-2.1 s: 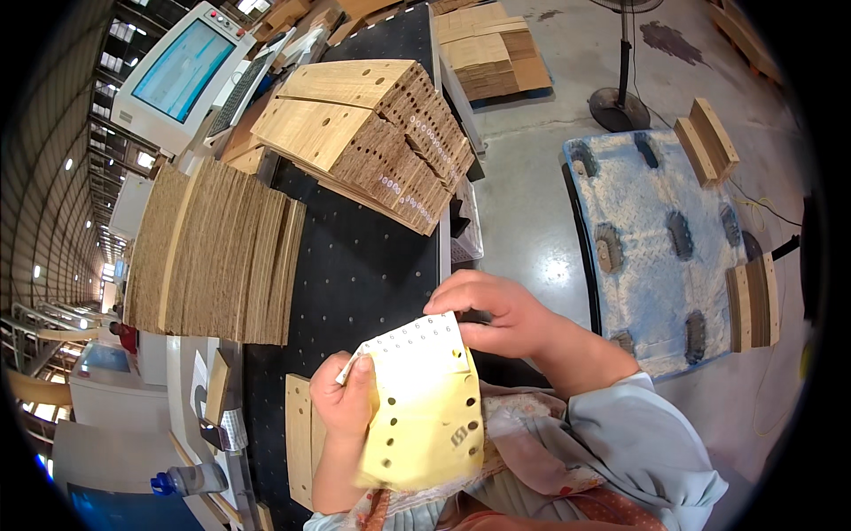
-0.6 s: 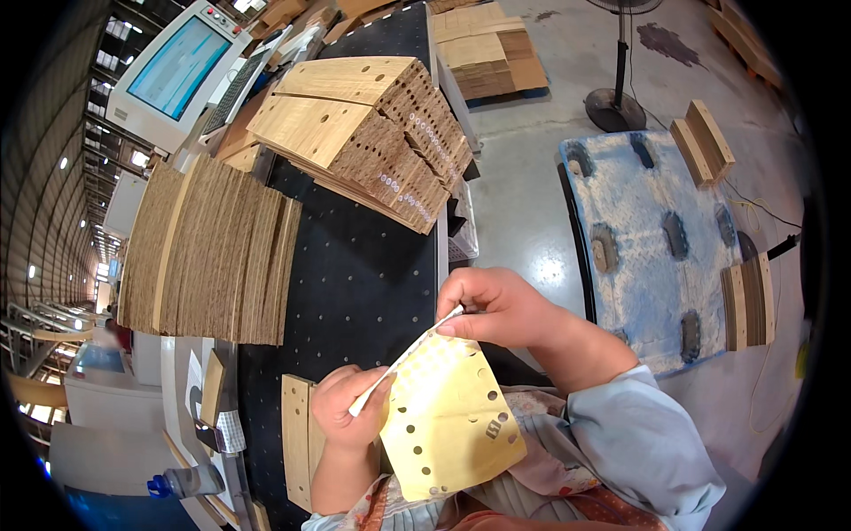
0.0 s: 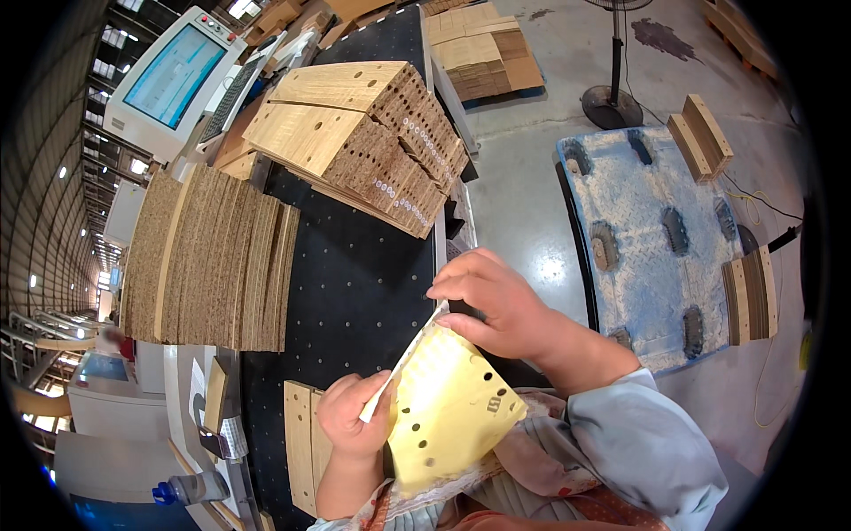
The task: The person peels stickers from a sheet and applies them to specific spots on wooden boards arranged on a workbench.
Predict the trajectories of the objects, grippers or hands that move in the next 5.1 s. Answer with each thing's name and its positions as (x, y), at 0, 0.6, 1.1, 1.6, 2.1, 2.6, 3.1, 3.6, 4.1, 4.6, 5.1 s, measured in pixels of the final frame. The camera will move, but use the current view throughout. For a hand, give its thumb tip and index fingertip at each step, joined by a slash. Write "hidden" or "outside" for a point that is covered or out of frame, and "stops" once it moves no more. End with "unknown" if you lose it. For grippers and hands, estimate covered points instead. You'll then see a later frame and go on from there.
yellow sticker sheet: (445, 401) (441, 394) (454, 402) (438, 375) (355, 223) (369, 227) stops
left hand: (392, 382)/(385, 375) (389, 386)/(385, 375) (393, 377)/(387, 370) (386, 342)/(381, 338) (350, 180)/(343, 178) (365, 182)/(363, 176) stops
right hand: (447, 316)/(441, 300) (451, 315)/(454, 308) (454, 322)/(440, 312) (461, 305)/(449, 296) (413, 129)/(416, 128) (397, 121)/(400, 118) (404, 120)/(409, 113) (400, 125)/(408, 118) (412, 111)/(433, 109) (413, 184)/(412, 168) (416, 183)/(415, 173)

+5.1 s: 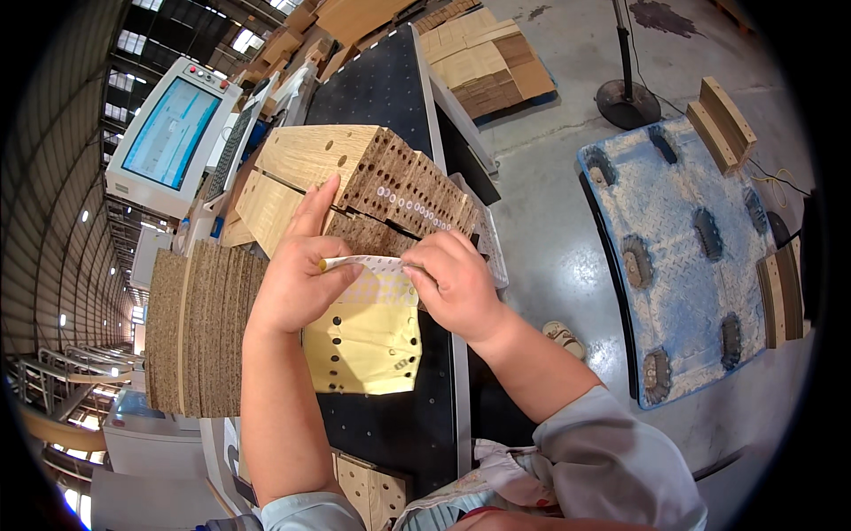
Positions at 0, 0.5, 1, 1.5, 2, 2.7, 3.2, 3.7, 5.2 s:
right hand: (414, 270)/(411, 261) (420, 275)/(413, 269) (426, 261)/(429, 256) (384, 191)/(389, 185) (389, 176)/(404, 175) (417, 278)/(418, 263) (423, 285)/(420, 278) (427, 276)/(419, 268) (443, 278)/(422, 269)

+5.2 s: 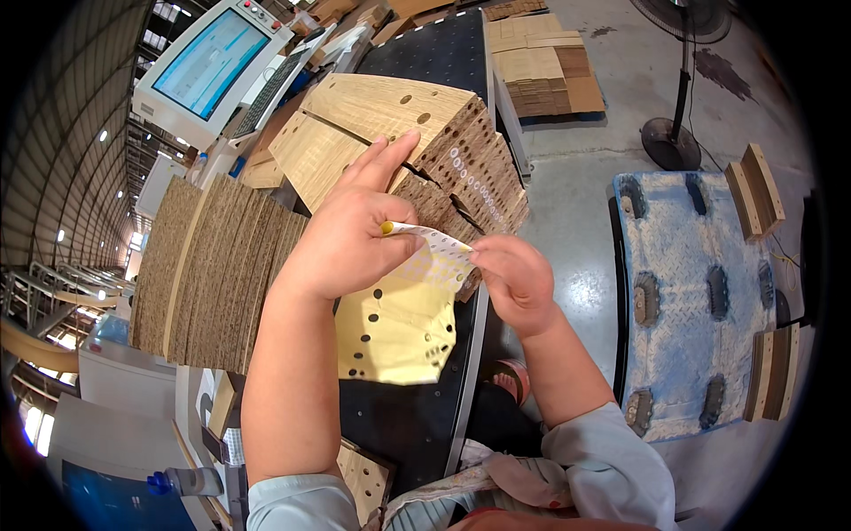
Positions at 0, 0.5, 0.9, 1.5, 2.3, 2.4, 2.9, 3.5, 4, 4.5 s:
yellow sticker sheet: (399, 308) (404, 312) (404, 319) (399, 303) (399, 306) (401, 306) (403, 287) (404, 278) (400, 286) (399, 285)
right hand: (489, 271)/(475, 257) (488, 272)/(483, 266) (483, 272)/(477, 268) (489, 269)/(477, 263) (484, 258)/(492, 253) (471, 260)/(478, 258) (461, 244)/(465, 244) (459, 235)/(461, 238) stops

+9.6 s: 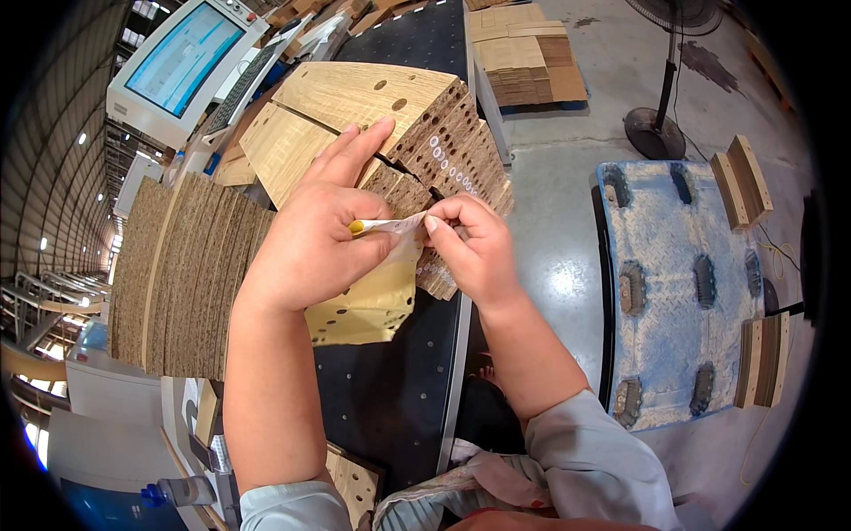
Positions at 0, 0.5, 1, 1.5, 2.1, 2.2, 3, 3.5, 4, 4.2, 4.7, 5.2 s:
yellow sticker sheet: (376, 287) (377, 291) (375, 289) (357, 327) outside outside outside outside outside outside outside outside
thin wooden pick: hidden hidden hidden hidden outside outside outside outside outside outside outside (336, 516)
left hand: (382, 240)/(381, 235) (383, 237)/(379, 235) (384, 238)/(380, 234) (351, 282)/(344, 275) outside/(318, 523) outside outside outside outside outside outside/(279, 519) (303, 530)/(291, 514)
right hand: (428, 224)/(430, 222) (431, 224)/(433, 222) (432, 225)/(434, 225) (448, 285)/(447, 251) outside outside outside outside outside outside outside (342, 521)/(333, 515)

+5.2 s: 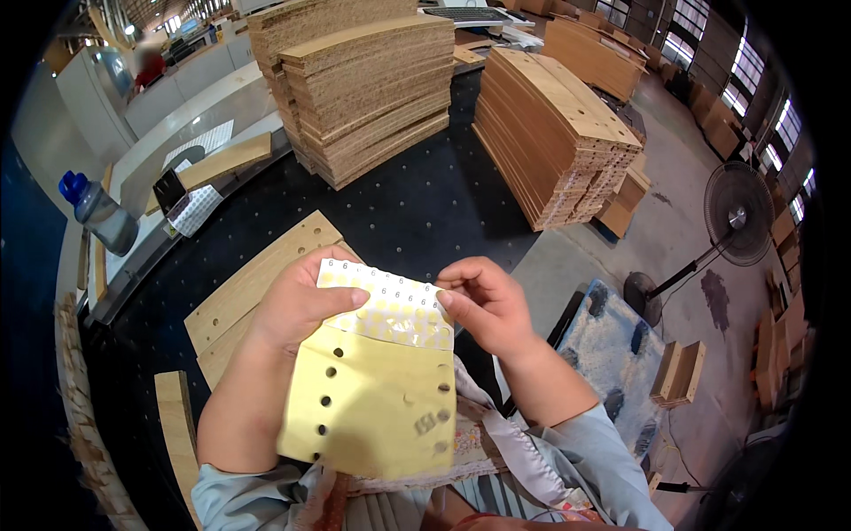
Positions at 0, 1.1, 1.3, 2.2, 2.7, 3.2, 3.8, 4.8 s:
yellow sticker sheet: (376, 373) (387, 387) (387, 387) (384, 384) (386, 389) (406, 361) (570, 178) (566, 181)
thin wooden pick: (444, 288) hidden hidden hidden (462, 330) (493, 278) (615, 158) (616, 154)
left hand: (366, 295)/(363, 270) (395, 317)/(393, 286) (401, 317)/(399, 288) (415, 314)/(413, 290) (413, 324)/(414, 299) (420, 310)/(415, 299) (564, 161)/(567, 156) (569, 169)/(571, 162)
right hand: (443, 297)/(441, 286) (472, 335)/(464, 317) (472, 332)/(469, 315) (482, 346)/(472, 329) (467, 334)/(469, 321) (503, 279)/(503, 283) (617, 165)/(619, 166) (611, 159)/(620, 158)

